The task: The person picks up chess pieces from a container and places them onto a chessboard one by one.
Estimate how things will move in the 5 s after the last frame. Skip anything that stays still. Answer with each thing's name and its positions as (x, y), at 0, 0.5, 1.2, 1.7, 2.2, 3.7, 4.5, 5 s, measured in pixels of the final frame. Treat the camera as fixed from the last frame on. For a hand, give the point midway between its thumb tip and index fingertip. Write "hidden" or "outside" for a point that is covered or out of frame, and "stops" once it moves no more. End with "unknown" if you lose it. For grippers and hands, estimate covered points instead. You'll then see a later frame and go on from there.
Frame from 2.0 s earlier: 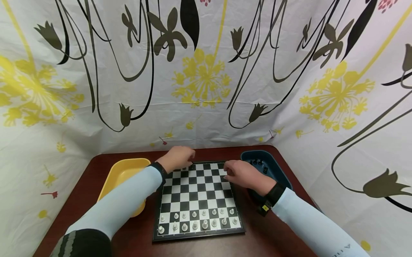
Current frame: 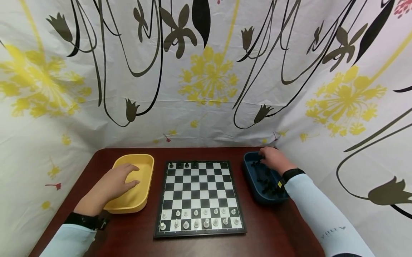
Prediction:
black chess king: hidden hidden (259, 158) (263, 157) (255, 154) (203, 157) (202, 164) (202, 164)
right hand: (263, 159) (262, 161) (262, 159) (266, 156) (256, 155) (205, 156) (203, 163) (204, 163)

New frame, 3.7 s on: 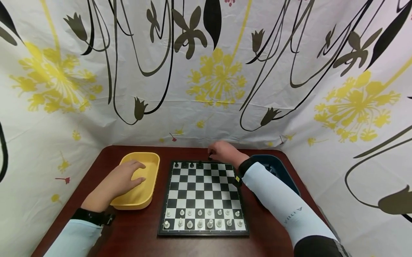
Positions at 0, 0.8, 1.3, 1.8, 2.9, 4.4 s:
right hand: (211, 157) (209, 164) (210, 164) (236, 162) (275, 167) (272, 167)

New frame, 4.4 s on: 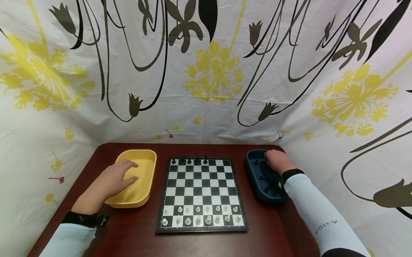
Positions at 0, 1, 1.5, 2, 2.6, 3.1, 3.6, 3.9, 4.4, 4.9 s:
black chess bishop: (267, 159) (267, 158) (269, 154) (254, 152) (224, 154) (214, 153) (212, 160) stops
right hand: (269, 163) (269, 159) (271, 155) (256, 153) (226, 153) (215, 152) (214, 159) (214, 162) (214, 162) (227, 158)

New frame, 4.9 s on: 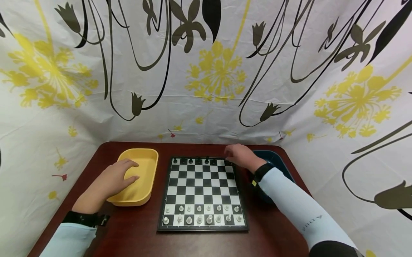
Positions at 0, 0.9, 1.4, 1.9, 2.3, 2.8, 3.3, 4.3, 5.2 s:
black chess knight: hidden hidden hidden hidden (269, 168) (270, 169) (258, 161) (216, 164) (215, 159)
right hand: (228, 158) (278, 160) (277, 165) (273, 169) (273, 173) (272, 173) (261, 165) (221, 169) (232, 165)

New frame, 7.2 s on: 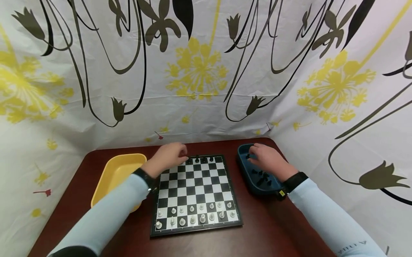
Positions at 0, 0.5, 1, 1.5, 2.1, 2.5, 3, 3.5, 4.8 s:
black chess rook: hidden (247, 156) (247, 156) (247, 155) (247, 155) (247, 154) (250, 153) (238, 152) (217, 159)
left hand: (188, 158) (143, 174) (137, 177) (137, 180) (135, 181) (133, 181) (131, 180) stops
right hand: (252, 160) (258, 161) (259, 162) (251, 156) (250, 157) (250, 156) (252, 153) (240, 150) (219, 159)

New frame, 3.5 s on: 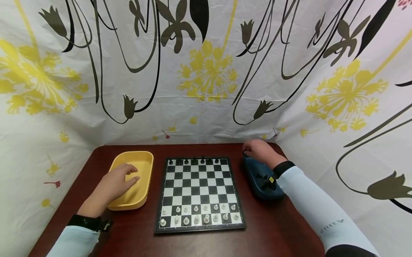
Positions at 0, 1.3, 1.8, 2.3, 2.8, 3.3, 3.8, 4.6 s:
black chess rook: (245, 154) (223, 161) stops
right hand: (247, 153) (225, 161) (226, 160) (248, 158) (267, 164) (270, 168) (268, 176) (268, 174)

